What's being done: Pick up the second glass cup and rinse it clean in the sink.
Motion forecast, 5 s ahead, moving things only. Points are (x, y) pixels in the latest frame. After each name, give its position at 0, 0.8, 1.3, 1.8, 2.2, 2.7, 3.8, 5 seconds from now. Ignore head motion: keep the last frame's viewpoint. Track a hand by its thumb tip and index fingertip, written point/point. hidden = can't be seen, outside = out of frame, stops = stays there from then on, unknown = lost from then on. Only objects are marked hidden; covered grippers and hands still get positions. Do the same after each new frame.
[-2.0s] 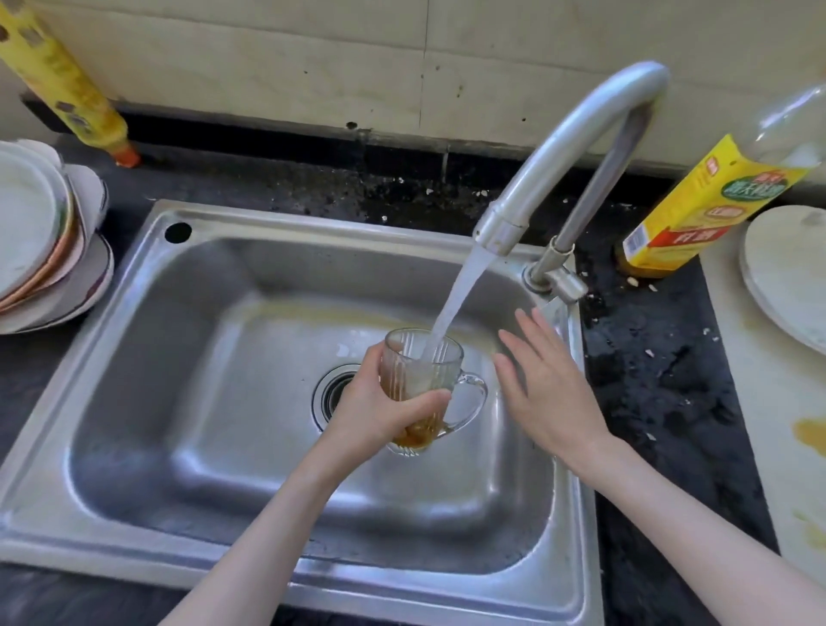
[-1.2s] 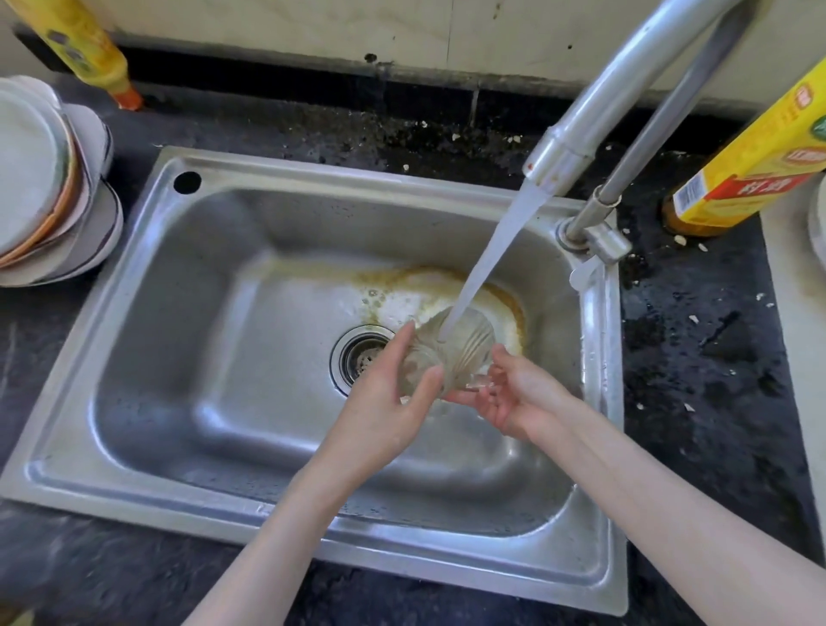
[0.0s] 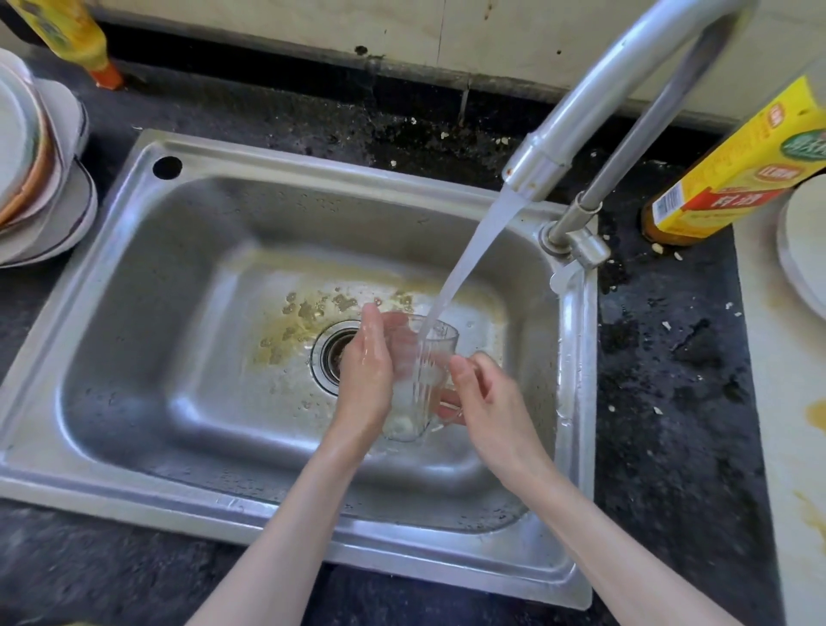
ribbed clear glass mug: (416, 374) (419, 356) (447, 359) (422, 368) (427, 354) (411, 320) (434, 377) (446, 356)
left hand: (368, 299)/(414, 314) (375, 314)/(412, 307) (412, 311)/(439, 307) (399, 282)/(415, 306) (416, 317)/(455, 339) (407, 291)/(383, 270) (371, 315)/(389, 340) (441, 328)/(415, 299)
right hand: (449, 355)/(449, 386) (444, 384)/(424, 388) (496, 332)/(465, 339) (458, 346)/(439, 363) (467, 338)/(470, 374) (428, 332)/(445, 300) (449, 343)/(430, 349) (467, 323)/(424, 324)

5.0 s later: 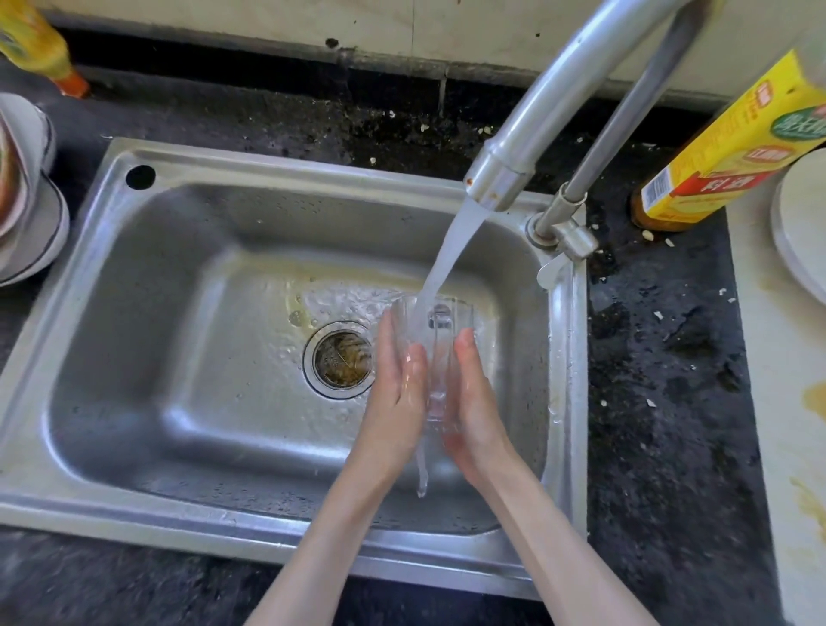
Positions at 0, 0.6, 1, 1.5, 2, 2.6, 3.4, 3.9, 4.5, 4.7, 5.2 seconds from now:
ribbed clear glass mug: (432, 359) (414, 358) (411, 348) (411, 328) (419, 330) (444, 327) (426, 351) (425, 354) (414, 358) (423, 344) (410, 350)
left hand: (424, 333)/(400, 301) (450, 354)/(363, 289) (449, 393)/(387, 296) (430, 374)/(438, 353) (439, 371)/(456, 345) (448, 357)/(449, 358) (461, 363)/(483, 331) (450, 389)/(462, 385) (450, 409)/(487, 382) (441, 362)/(445, 346) (444, 388)/(460, 375)
right hand: (451, 325)/(410, 326) (488, 352)/(442, 360) (457, 358)/(448, 398) (456, 332)/(464, 364) (468, 299)/(418, 310) (477, 309)/(439, 310) (481, 300)/(452, 299) (466, 329)/(431, 344) (454, 320)/(417, 351) (452, 310)/(437, 312) (452, 303)/(415, 356)

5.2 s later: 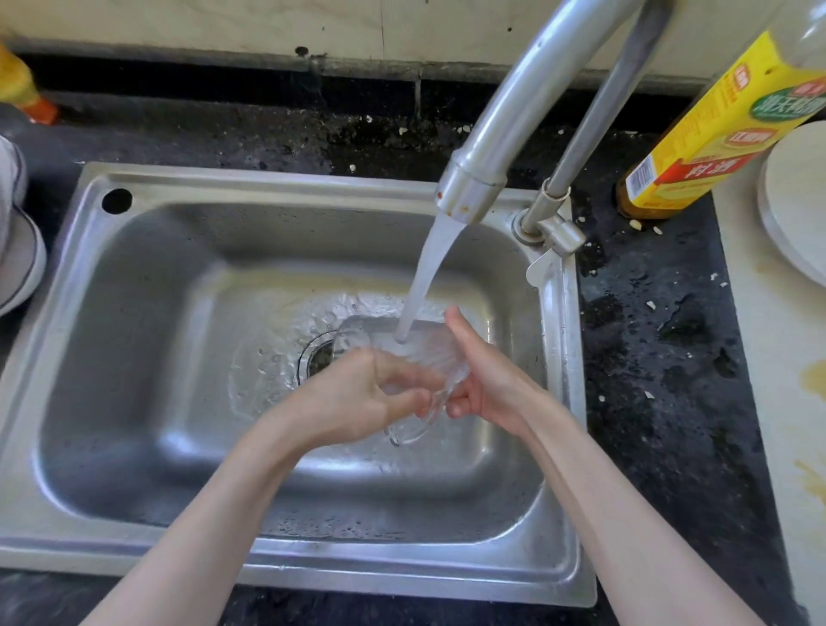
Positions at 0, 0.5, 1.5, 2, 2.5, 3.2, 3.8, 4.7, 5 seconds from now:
ribbed clear glass mug: (403, 359) (423, 359) (426, 339) (430, 334) (424, 328) (423, 337) (439, 292) (463, 296) (476, 311)
metal faucet lever: (546, 265) (546, 265) (546, 265) (546, 265) (546, 265) (546, 265) (556, 262) (592, 231) (592, 231)
left hand: (439, 397)/(454, 382) (433, 365)/(452, 373) (427, 383)/(429, 365) (406, 349)/(405, 343) (425, 363)/(412, 357) (427, 373)/(408, 371) (443, 342)/(415, 336) (467, 326)/(448, 327) (477, 358)/(477, 360)
right hand: (442, 308)/(409, 364) (436, 338)/(414, 355) (467, 319)/(427, 330) (484, 317)/(438, 322) (469, 323)/(421, 324) (521, 286)/(511, 278) (517, 279)/(517, 275) (492, 337)/(448, 406) (510, 287)/(424, 343)

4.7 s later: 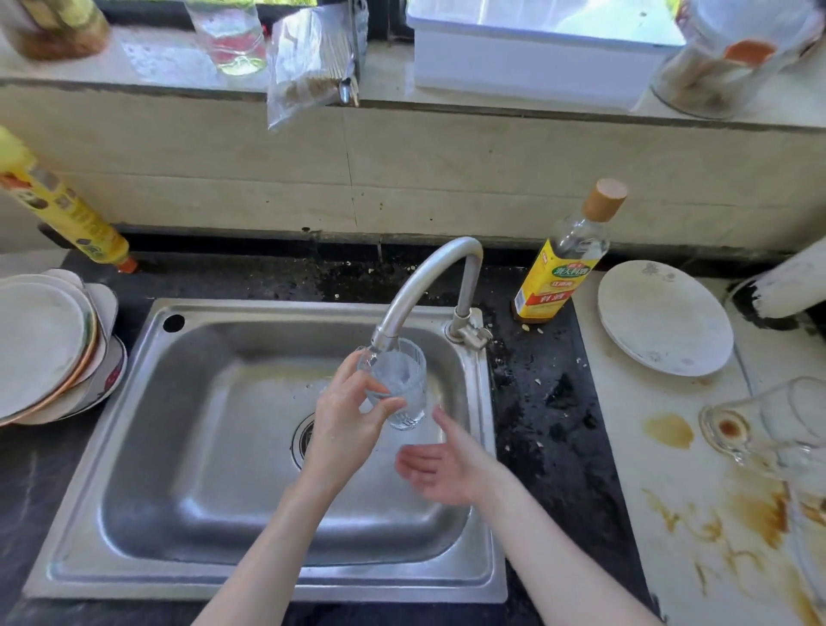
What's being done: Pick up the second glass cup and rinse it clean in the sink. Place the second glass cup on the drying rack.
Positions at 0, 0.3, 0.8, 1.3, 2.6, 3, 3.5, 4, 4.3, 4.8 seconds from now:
ribbed clear glass mug: (398, 382) (405, 393) (396, 420) (400, 470) hidden hidden hidden hidden hidden hidden
left hand: (401, 400)/(389, 400) (407, 419)/(400, 417) (397, 450)/(368, 401) (400, 492)/(377, 423) unknown
right hand: (425, 407)/(398, 456) (430, 375)/(379, 412) (408, 387)/(415, 390) (382, 454)/(435, 397) unknown

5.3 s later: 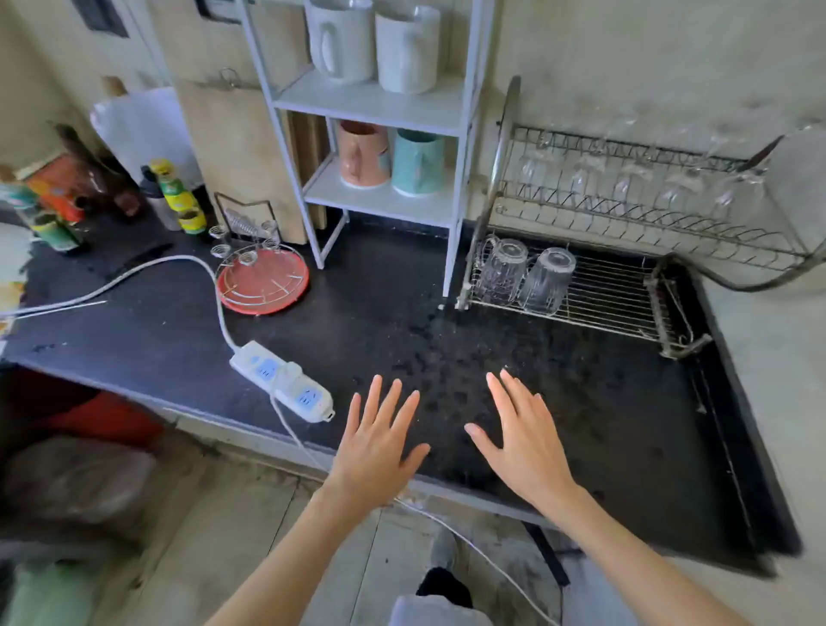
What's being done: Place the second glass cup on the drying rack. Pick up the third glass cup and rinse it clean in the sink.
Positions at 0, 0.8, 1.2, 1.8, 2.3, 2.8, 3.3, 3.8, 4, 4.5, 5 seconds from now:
left hand: (420, 451)/(403, 417) outside outside outside outside outside outside outside outside outside outside
right hand: (467, 424)/(491, 379) outside outside outside outside outside outside outside outside outside outside

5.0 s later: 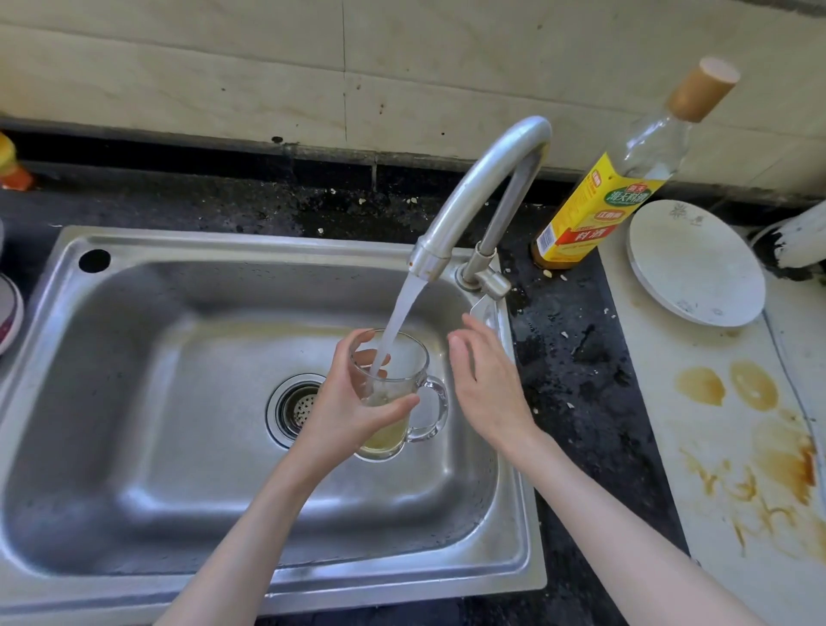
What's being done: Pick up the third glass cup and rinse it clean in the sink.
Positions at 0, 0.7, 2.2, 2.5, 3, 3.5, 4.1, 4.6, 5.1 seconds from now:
smooth clear glass mug: (387, 392) (401, 398) (332, 403) (311, 399) (342, 403) (335, 389) (398, 397) (409, 388) (383, 397)
left hand: (426, 404)/(385, 334) (387, 383)/(400, 382) (330, 346)/(335, 360) (290, 339)/(310, 349) (334, 346)/(341, 360) (330, 339)/(336, 351) (385, 358)/(381, 341) (393, 381)/(393, 354) (357, 365)/(374, 357)
right hand: (456, 336)/(445, 325) (433, 350)/(417, 375) (378, 340)/(375, 381) (363, 340)/(351, 368) (385, 340)/(368, 369) (362, 372)/(357, 356) (376, 360)/(376, 379) (404, 343)/(375, 384) (372, 354)/(382, 371)

